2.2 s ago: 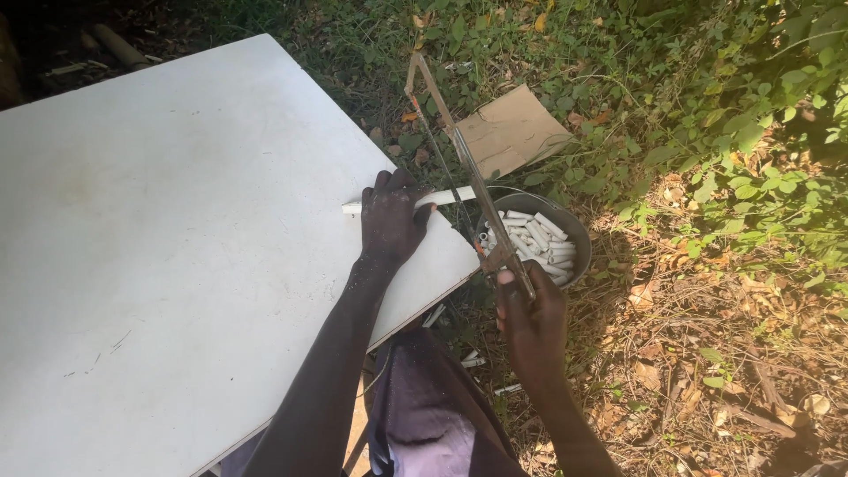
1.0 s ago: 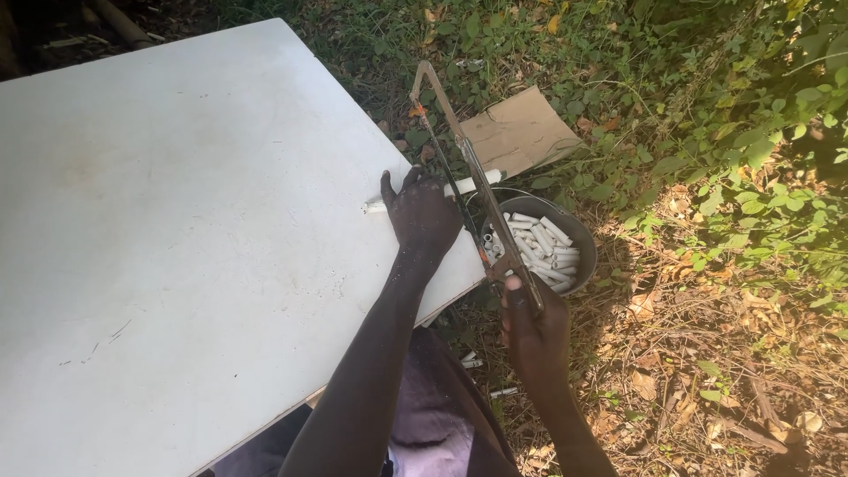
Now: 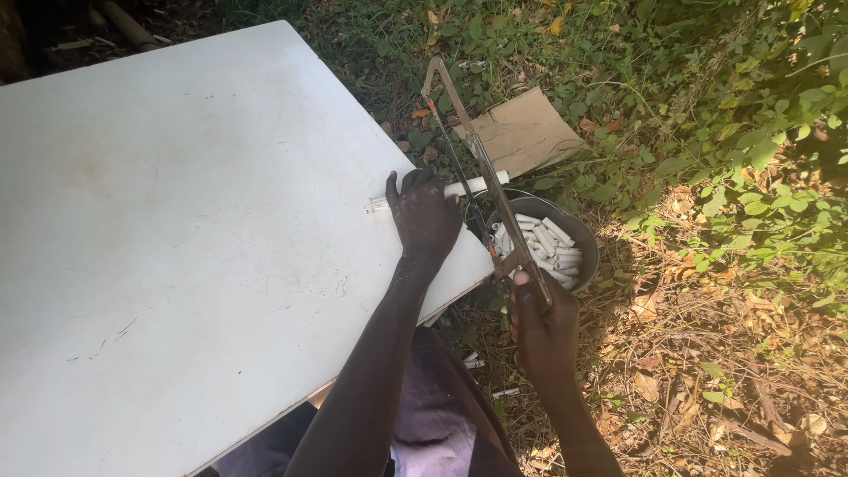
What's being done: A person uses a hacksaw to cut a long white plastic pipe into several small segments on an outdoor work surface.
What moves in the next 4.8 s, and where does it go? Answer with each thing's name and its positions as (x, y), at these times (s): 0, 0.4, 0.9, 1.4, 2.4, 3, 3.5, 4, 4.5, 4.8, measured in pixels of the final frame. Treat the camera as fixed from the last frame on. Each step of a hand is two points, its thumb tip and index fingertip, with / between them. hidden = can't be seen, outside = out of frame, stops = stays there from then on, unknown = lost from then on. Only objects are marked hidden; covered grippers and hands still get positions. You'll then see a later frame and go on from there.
metal hacksaw: (489, 174) (466, 146) (341, 178) (311, 170) stops
long white plastic pipe: (439, 192) (370, 215) (328, 242) (309, 194) (250, 167) (253, 138) (259, 142) (258, 138) (260, 138) (247, 135)
left hand: (453, 198)/(446, 183) (373, 225)/(386, 210) (320, 255)/(344, 245) (300, 205)/(326, 199) (257, 163)/(257, 155) (232, 166)/(213, 162) (243, 166)/(232, 168) (240, 166)/(246, 178) (235, 163)/(242, 177) (232, 162)/(220, 165)
right hand: (523, 275)/(507, 300) (487, 228)/(488, 254) (387, 239)/(408, 233) (260, 127)/(264, 139) (272, 110)/(268, 122) (293, 102)/(287, 100) (304, 102)/(297, 117) (284, 93)/(276, 103) (278, 111)/(277, 105) (267, 113)/(266, 101)

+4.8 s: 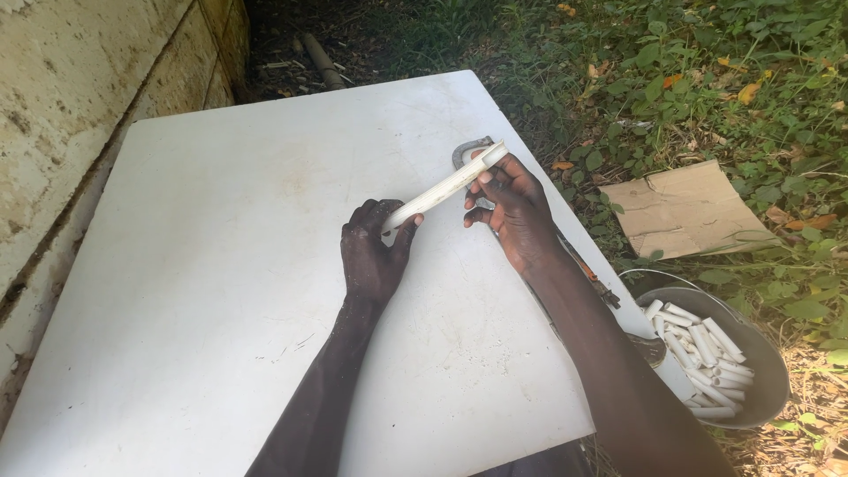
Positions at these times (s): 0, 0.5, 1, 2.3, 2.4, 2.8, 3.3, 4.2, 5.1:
metal hacksaw: (498, 236) (498, 236) (498, 236) outside outside (741, 294) (698, 285) (675, 278) (689, 302)
long white plastic pipe: (444, 189) (447, 193) (440, 215) (547, 280) (563, 282) (569, 276) (572, 274) (567, 272) (577, 278)
left hand: (422, 212)/(407, 210) (422, 218)/(408, 210) (453, 219)/(452, 194) (587, 288)/(585, 271) (600, 292)/(604, 274) (616, 285)/(604, 271) (618, 282)/(604, 272) (617, 279)/(597, 266) (623, 285)/(620, 268)
right hand: (476, 176)/(471, 162) (483, 171)/(474, 167) (544, 207)/(534, 195) (844, 410)/(838, 402) outside (765, 445)/(753, 471) (732, 412)/(717, 447) (709, 408)/(683, 440) (731, 445)/outside

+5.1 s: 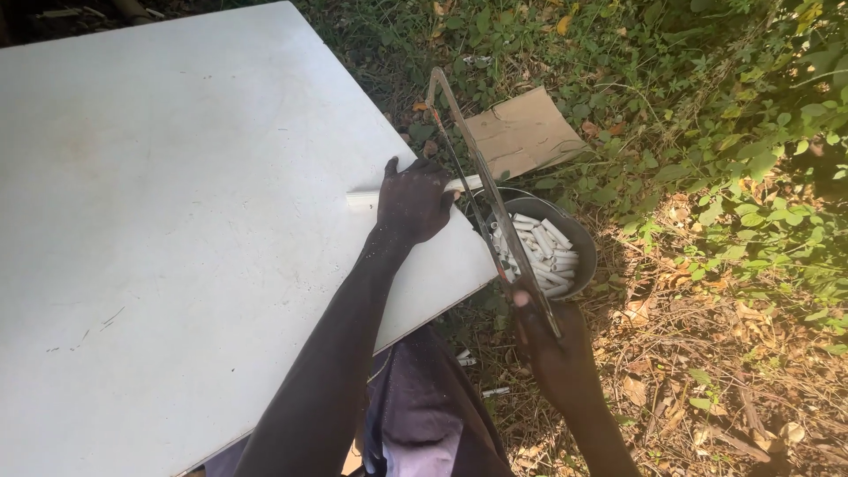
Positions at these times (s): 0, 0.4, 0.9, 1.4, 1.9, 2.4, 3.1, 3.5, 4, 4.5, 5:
metal hacksaw: (492, 192) (481, 162) (486, 174) (484, 162) (475, 165) (499, 195) (474, 160) (510, 212) (516, 210) (507, 203) (495, 178)
left hand: (452, 192)/(450, 180) (454, 192)/(451, 181) (455, 193)/(451, 183) (458, 194)/(455, 184) (457, 193)/(451, 182) (465, 192)/(452, 192) (458, 193)/(453, 183) (462, 189)/(455, 181) (468, 194)/(457, 189) stops
right hand: (525, 295)/(508, 335) (504, 252)/(494, 297) (512, 268)/(504, 309) (511, 251)/(506, 296) (511, 263)/(493, 281) (528, 301)/(535, 350) (504, 250)/(500, 294) (554, 336)/(548, 380) (548, 328)/(548, 375) (542, 313)/(538, 363) (525, 277)/(521, 321)

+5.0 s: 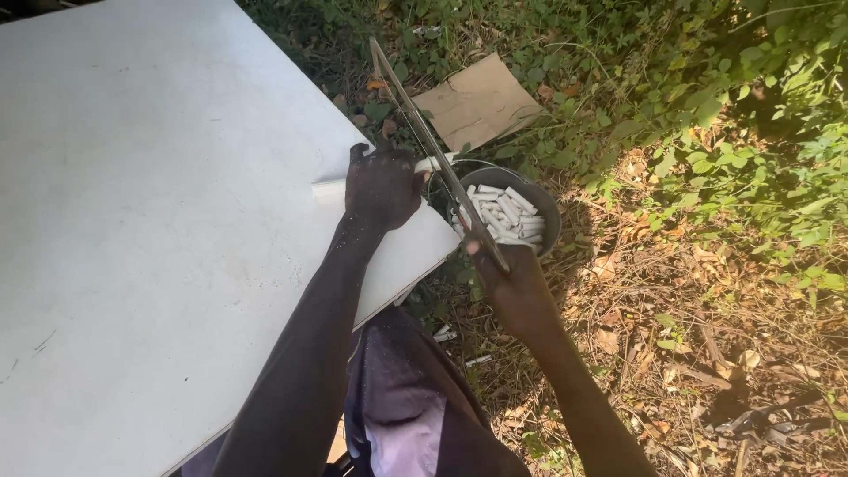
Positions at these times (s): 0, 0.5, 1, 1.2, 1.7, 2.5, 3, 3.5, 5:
metal hacksaw: (436, 152) (439, 149) (431, 147) (453, 184) (447, 176) (469, 199) (461, 198) (486, 162) (421, 181)
left hand: (422, 175)/(412, 170) (429, 173)/(409, 180) (426, 175)/(405, 183) (427, 177)/(408, 180) (426, 178)/(407, 180) (425, 176)/(402, 182) (427, 177)/(408, 178) (426, 186)/(415, 172) (359, 205)/(354, 188)
right hand: (476, 250)/(476, 294) (474, 244)/(477, 269) (465, 256)/(463, 266) (488, 315)/(485, 339) (479, 301)/(477, 341) (527, 319)/(501, 310) (506, 309)/(478, 289) (517, 246)/(497, 278) (472, 299)/(469, 335)

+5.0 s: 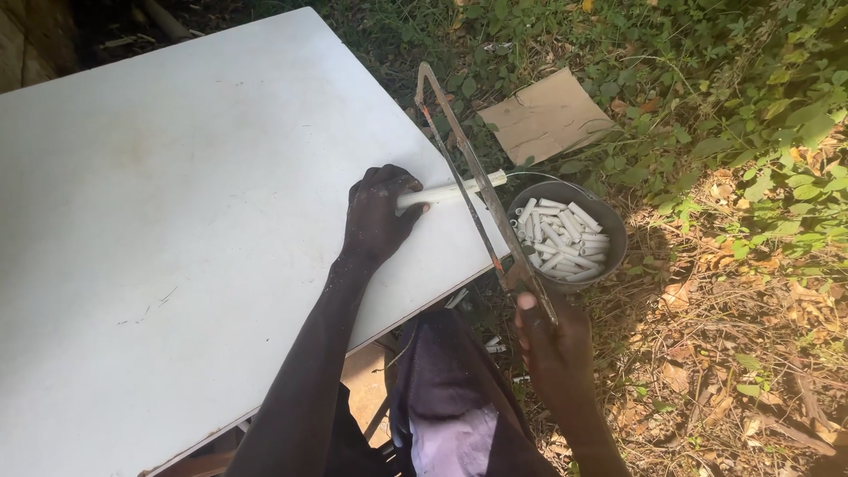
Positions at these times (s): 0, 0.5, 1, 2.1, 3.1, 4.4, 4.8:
metal hacksaw: (484, 183) (476, 187) (479, 188) (478, 201) (474, 190) (482, 181) (482, 180)
long white plastic pipe: (445, 193) (445, 194) (444, 192) (452, 186) (455, 190) (419, 169) (421, 168)
left hand: (422, 207)/(419, 191) (424, 209)/(420, 191) (416, 211)/(418, 183) (446, 193)/(443, 188) (450, 196)/(446, 185) (377, 130)/(393, 146) (349, 139)/(383, 151)
right hand: (525, 297)/(519, 334) (515, 298)/(512, 330) (516, 300)/(520, 337) (523, 313)/(507, 347) (508, 295)/(515, 333) (521, 299)/(520, 348) (518, 295)/(515, 343)

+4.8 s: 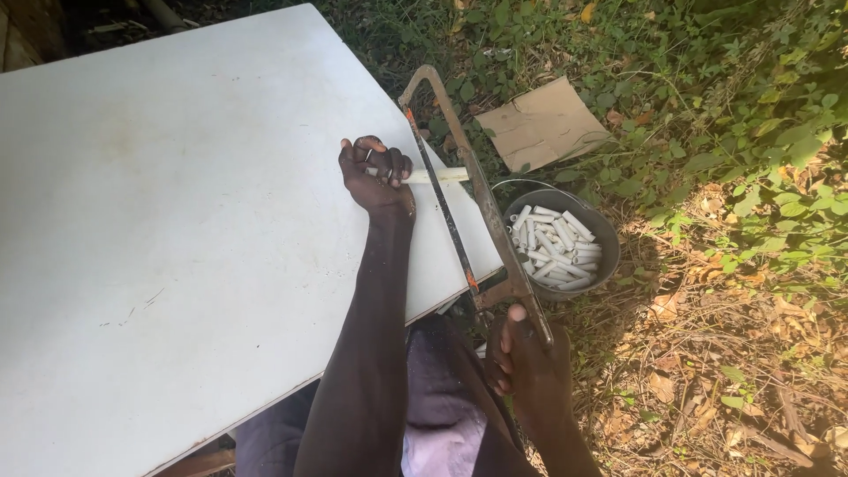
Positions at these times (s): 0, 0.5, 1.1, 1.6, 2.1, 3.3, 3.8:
metal hacksaw: (482, 192) (469, 186) (473, 174) (479, 186) (496, 198) (517, 183) (499, 171)
long white plastic pipe: (419, 175) (414, 177) (429, 185) (423, 173) (432, 171) (439, 161) (439, 165)
left hand: (347, 143)/(381, 157) (346, 146)/(383, 157) (356, 151)/(392, 160) (354, 144)/(396, 152) (372, 127)/(416, 140) (386, 111)/(427, 137) (392, 111)/(438, 137)
right hand: (515, 310)/(510, 358) (496, 308)/(491, 350) (496, 277)/(491, 328) (503, 272)/(493, 312) (513, 267)/(504, 260) (542, 285)/(545, 326) (527, 269)/(520, 288)

